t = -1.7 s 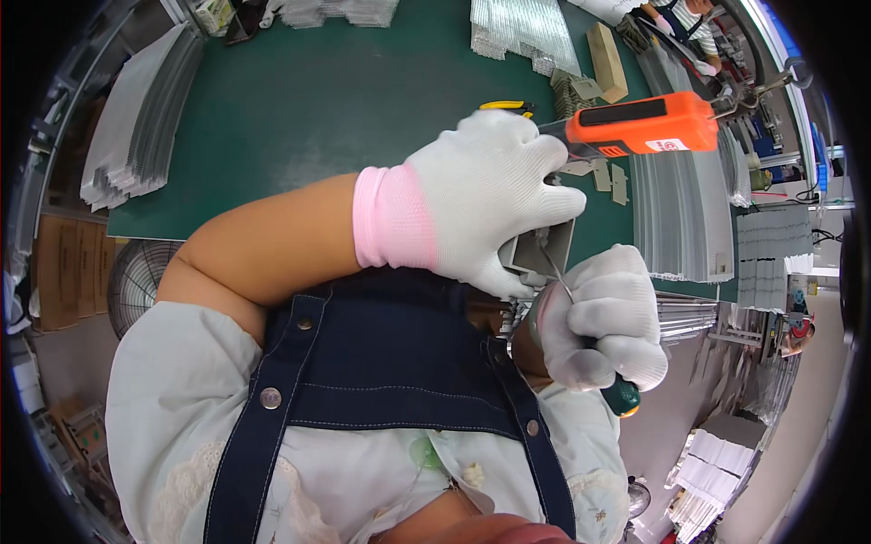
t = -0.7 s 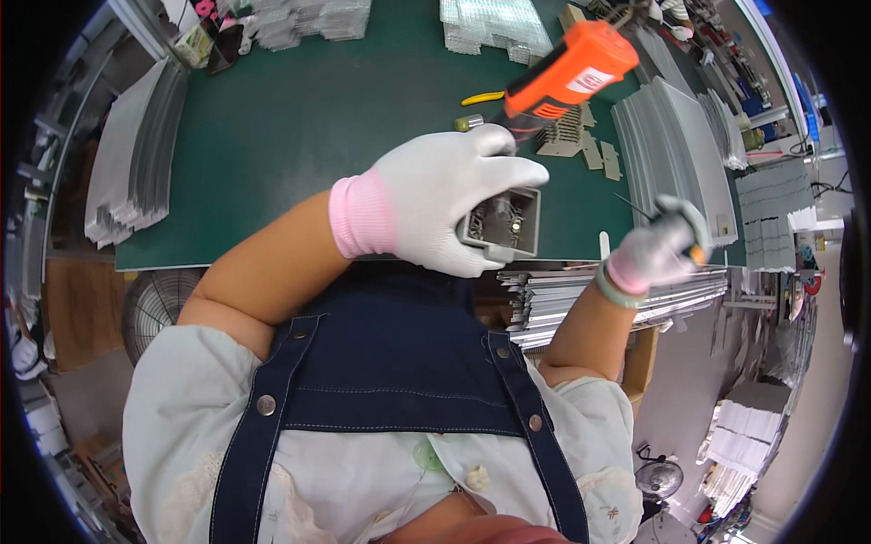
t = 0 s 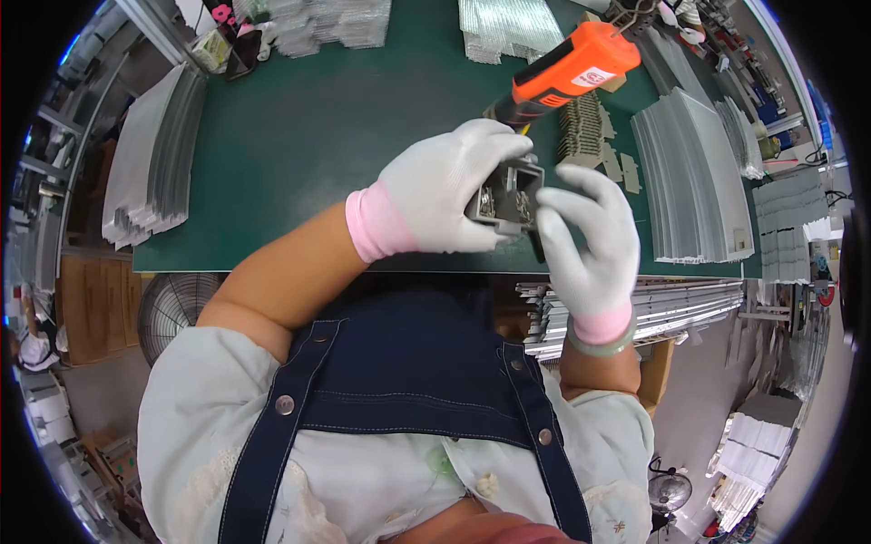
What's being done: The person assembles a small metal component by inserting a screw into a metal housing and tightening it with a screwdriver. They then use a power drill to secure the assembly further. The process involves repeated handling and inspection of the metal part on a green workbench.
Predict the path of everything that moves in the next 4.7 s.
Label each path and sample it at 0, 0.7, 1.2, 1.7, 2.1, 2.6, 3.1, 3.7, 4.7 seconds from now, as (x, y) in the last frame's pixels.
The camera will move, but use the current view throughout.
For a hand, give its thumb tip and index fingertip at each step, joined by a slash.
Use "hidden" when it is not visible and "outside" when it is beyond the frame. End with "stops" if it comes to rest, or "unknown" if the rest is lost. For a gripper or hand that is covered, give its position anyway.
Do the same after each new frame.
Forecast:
grey metal housing: (508, 194) (494, 212) (495, 191) (483, 140) (501, 191) (501, 184) stops
left hand: (498, 229)/(531, 144) (491, 228)/(507, 169) (488, 214)/(502, 151) (483, 172)/(487, 92) (496, 217)/(512, 147) (493, 211)/(507, 138) (494, 211)/(506, 137) unknown
right hand: (549, 213)/(548, 195) (510, 208)/(506, 198) (505, 215)/(503, 188) (531, 179)/(529, 155) (517, 190)/(511, 176) (514, 197)/(511, 172) (513, 203)/(510, 181) (515, 190)/(510, 173) (519, 175)/(523, 167)

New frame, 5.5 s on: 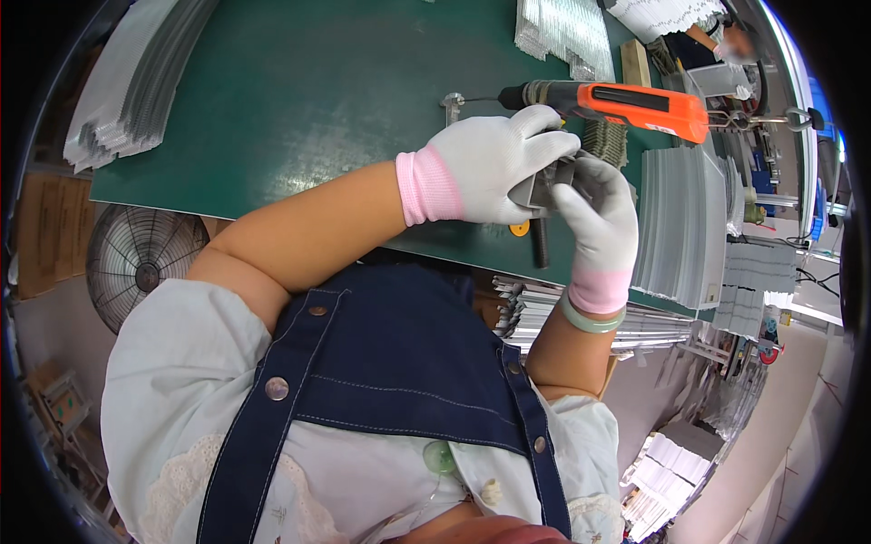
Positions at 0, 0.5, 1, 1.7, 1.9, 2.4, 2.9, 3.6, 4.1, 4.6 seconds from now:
grey metal housing: (547, 185) (550, 170) (552, 184) (553, 181) (549, 180) (551, 335) (533, 365) (518, 351) (522, 338) (517, 341)
orange electric screwdriver: (610, 105) (610, 105) (610, 105) (610, 105) (610, 105) (669, 221) (611, 288) (586, 279) (574, 261) (576, 264)
left hand: (535, 207)/(572, 146) (541, 201)/(577, 129) (540, 210)/(576, 144) (541, 209)/(575, 139) (540, 207)/(574, 135) (506, 370)/(610, 298) (510, 386)/(572, 338) (491, 370)/(547, 328) (498, 361)/(550, 315) (494, 361)/(540, 312)
right hand: (570, 189)/(580, 164) (570, 179)/(570, 154) (572, 202)/(574, 184) (559, 215)/(570, 193) (560, 206)/(577, 173) (623, 227)/(626, 208) (580, 300)/(584, 291) (555, 293)/(553, 282) (548, 277)/(548, 271) (549, 278)/(549, 271)

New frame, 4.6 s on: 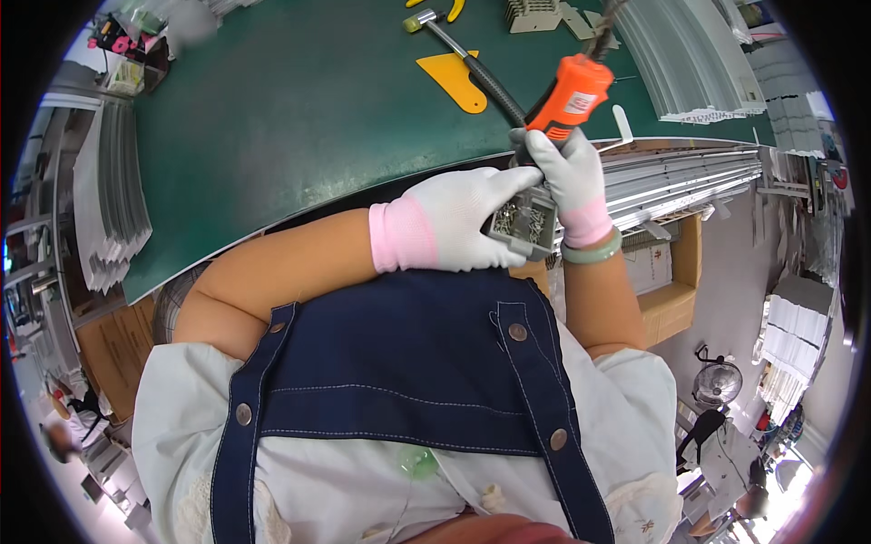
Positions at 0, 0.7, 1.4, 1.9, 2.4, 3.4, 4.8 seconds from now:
grey metal housing: (523, 223) (509, 158) (398, 81) (375, 72) (377, 70) (400, 91) (397, 73)
orange electric screwdriver: (562, 109) outside stops
left hand: (505, 258)/(534, 176) (499, 226)/(494, 32) (401, 116)/(370, 25) (390, 107)/(352, 18) (393, 102)/(356, 14) (400, 122)/(389, 40) (389, 112)/(370, 24)
right hand: (527, 134)/(531, 130) outside (426, 86)/(419, 70) (403, 67)/(402, 59) (410, 83)/(404, 70) (407, 101)/(396, 88) (432, 112)/(412, 78)

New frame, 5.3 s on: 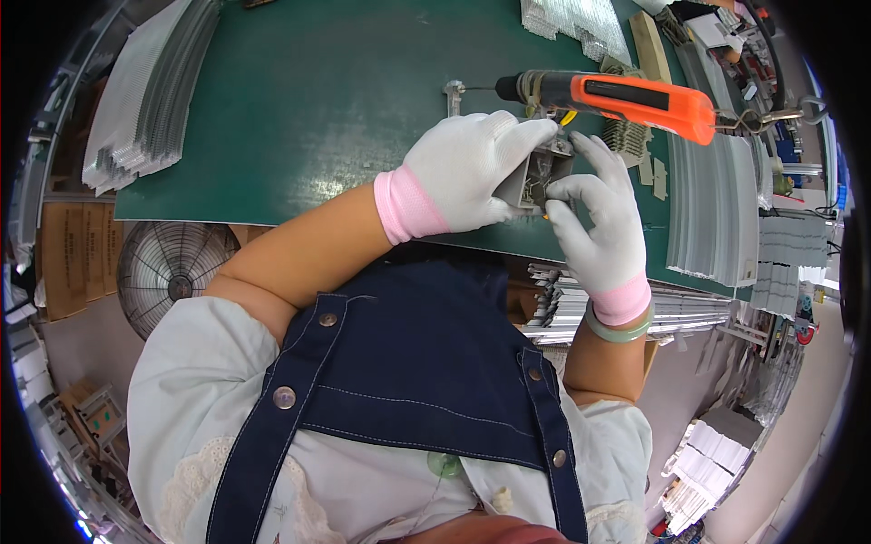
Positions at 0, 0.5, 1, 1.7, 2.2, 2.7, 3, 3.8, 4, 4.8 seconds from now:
grey metal housing: (539, 175) (535, 173) (538, 165) (539, 164) (549, 137) (565, 201) (563, 208) (568, 197) (570, 195) (567, 187)
left hand: (510, 202)/(547, 127) (511, 196)/(550, 123) (516, 197)/(546, 114) (519, 194)/(547, 112) (545, 181)/(562, 84) (542, 211)/(582, 160) (539, 219)/(582, 173) (538, 211)/(579, 153) (535, 209)/(578, 150) (547, 210)/(577, 138)
right hand: (555, 204)/(553, 186) (550, 185)/(553, 167) (555, 200)/(553, 175) (564, 188)/(561, 170) (568, 162)/(562, 132) (567, 211)/(572, 187) (561, 217)/(559, 200) (574, 225)/(579, 204) (568, 244)/(581, 206) (577, 230)/(582, 203)

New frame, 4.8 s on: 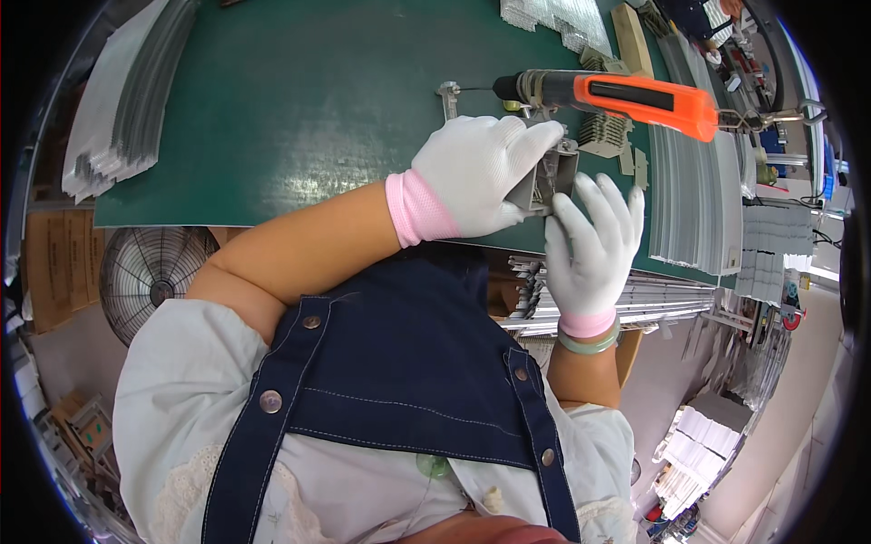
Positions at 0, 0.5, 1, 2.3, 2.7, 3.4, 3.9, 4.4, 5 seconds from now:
left hand: (524, 201)/(554, 128) (515, 202)/(554, 129) (513, 200)/(555, 128) (519, 194)/(554, 119) (528, 189)/(555, 112) (531, 200)/(567, 146) (529, 200)/(563, 135) (521, 197)/(562, 132) (534, 197)/(560, 128)
right hand: (555, 221)/(560, 194) (568, 203)/(560, 175) (567, 199)/(570, 184) (562, 206)/(564, 190) (564, 203)/(561, 171) (547, 197)/(550, 194) (565, 204)/(570, 193) (560, 207)/(564, 191) (550, 214)/(561, 181)

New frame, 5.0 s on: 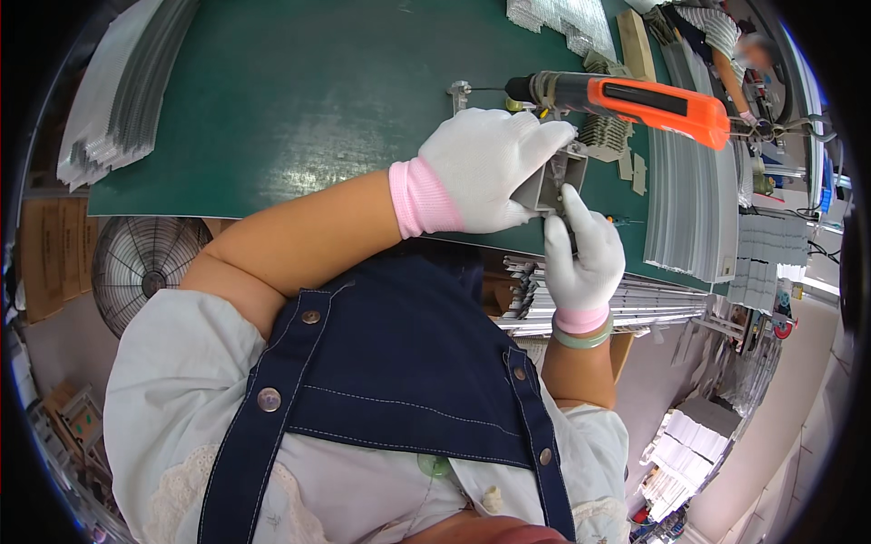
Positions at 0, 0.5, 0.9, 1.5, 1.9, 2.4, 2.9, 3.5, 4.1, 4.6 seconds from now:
grey metal housing: (553, 182) (554, 181) (556, 176) (563, 378) (540, 334) (540, 333) (529, 327) (551, 328) (565, 345) (572, 184)
orange electric screwdriver: (623, 103) (623, 103) (623, 103) (691, 293) (618, 262) (621, 262) (586, 251) (635, 252) (662, 248) (680, 102)
left hand: (535, 199)/(564, 132) (536, 198)/(564, 132) (541, 194)/(568, 125) (528, 409)/(606, 333) (518, 354)/(563, 297) (520, 350)/(559, 291) (511, 349)/(545, 295) (526, 355)/(573, 289) (539, 375)/(599, 296) (547, 216)/(609, 133)
right hand: (550, 217)/(562, 185) (561, 205)/(564, 190) (624, 202)/(636, 178) (648, 267)/(649, 257) (588, 249)/(587, 249) (585, 247)/(583, 244) (559, 245)/(563, 244) (602, 237)/(601, 237) (630, 235)/(627, 221) (689, 239)/(706, 208)

